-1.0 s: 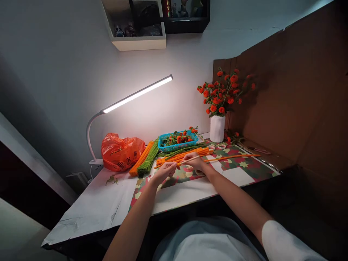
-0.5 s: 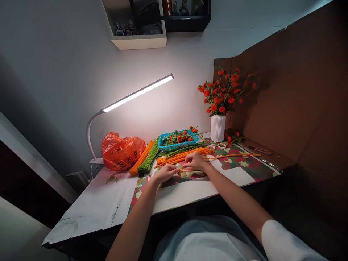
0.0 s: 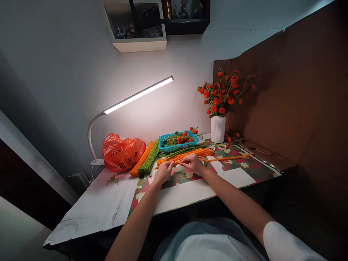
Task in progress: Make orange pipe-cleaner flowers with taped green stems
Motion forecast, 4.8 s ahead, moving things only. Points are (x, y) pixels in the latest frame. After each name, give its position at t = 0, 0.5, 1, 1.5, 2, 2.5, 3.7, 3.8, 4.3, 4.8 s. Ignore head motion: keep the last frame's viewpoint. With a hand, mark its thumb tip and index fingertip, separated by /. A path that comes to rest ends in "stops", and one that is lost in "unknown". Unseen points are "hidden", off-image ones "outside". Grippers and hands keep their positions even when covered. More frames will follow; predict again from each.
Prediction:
long orange pipe cleaner: (213, 160) (211, 160) (214, 158) (214, 158) (214, 157) (206, 158) (209, 159) (208, 158) (209, 159) (208, 161)
left hand: (174, 162)/(175, 168) (174, 159)/(175, 167) (177, 165)/(175, 172) (178, 167)/(174, 174) (179, 168)/(176, 176) (171, 156)/(170, 165) (172, 158)/(171, 166) (173, 160)/(173, 167) (178, 169)/(176, 176) (173, 161)/(172, 169)

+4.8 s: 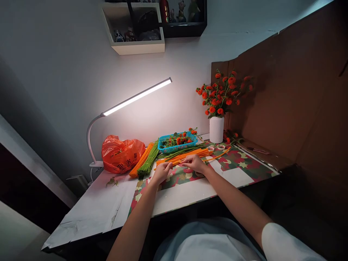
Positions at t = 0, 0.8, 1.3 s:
left hand: (172, 162)/(172, 170) (177, 167)/(174, 175) (177, 169)/(175, 177)

